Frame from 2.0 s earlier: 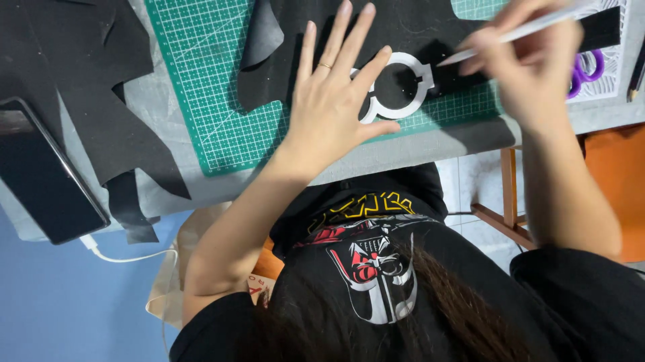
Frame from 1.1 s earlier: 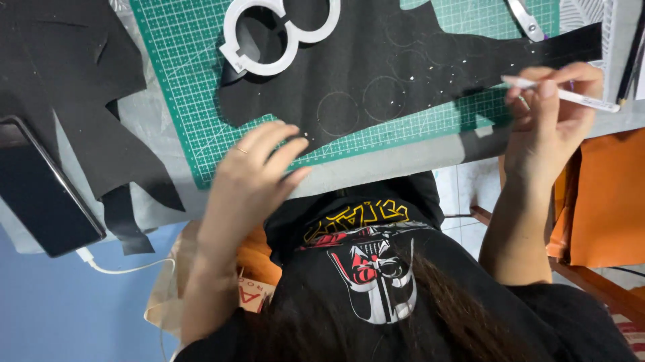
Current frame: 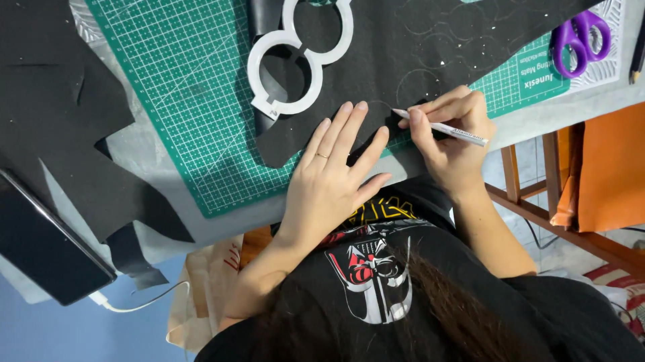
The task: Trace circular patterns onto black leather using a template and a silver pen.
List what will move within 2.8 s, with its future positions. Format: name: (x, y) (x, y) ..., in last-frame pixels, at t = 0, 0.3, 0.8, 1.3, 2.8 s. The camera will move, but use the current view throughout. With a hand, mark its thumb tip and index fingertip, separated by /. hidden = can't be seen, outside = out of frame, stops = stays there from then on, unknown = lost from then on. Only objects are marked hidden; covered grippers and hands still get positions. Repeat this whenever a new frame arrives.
silver marking pen: (440, 128) (444, 126) (443, 129) (445, 133) (492, 91)
black leather piece with traced circles: (398, 60) (399, 57) (399, 58) (398, 57) (407, 43)
left hand: (390, 174)/(386, 129) (389, 172)/(387, 127) (389, 172)/(388, 127) (388, 171)/(389, 126) (440, 161)/(442, 93)
right hand: (413, 111)/(440, 118) (417, 108)/(443, 115) (419, 109)/(444, 117) (418, 114)/(443, 122) (466, 70)/(491, 80)

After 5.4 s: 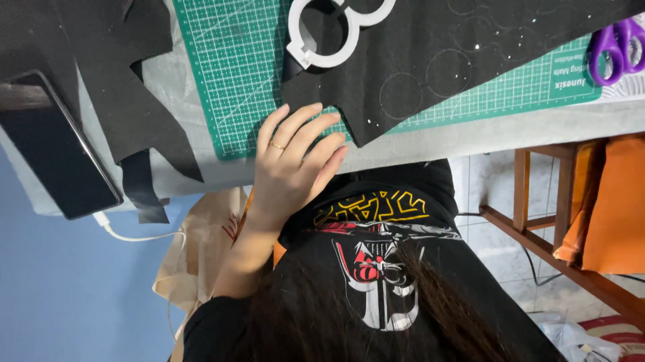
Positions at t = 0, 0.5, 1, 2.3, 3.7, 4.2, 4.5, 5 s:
white double-ring template: (343, 12) (343, 12) (343, 12) (343, 12) (343, 12) (343, 12) (338, 8) (387, 49)
silver marking pen: hidden hidden hidden (429, 99) (524, 74) (523, 56) (523, 45) (521, 25)
black leather piece with traced circles: (428, 45) (428, 45) (425, 43) (412, 36) (417, 40) (403, 88) stops
left hand: (344, 143)/(342, 136) (347, 146)/(346, 136) (385, 160)/(385, 114) (381, 158)/(381, 114) (373, 157)/(375, 119) (347, 127)/(332, 72) (326, 62)/outside (363, 96)/(352, 5)

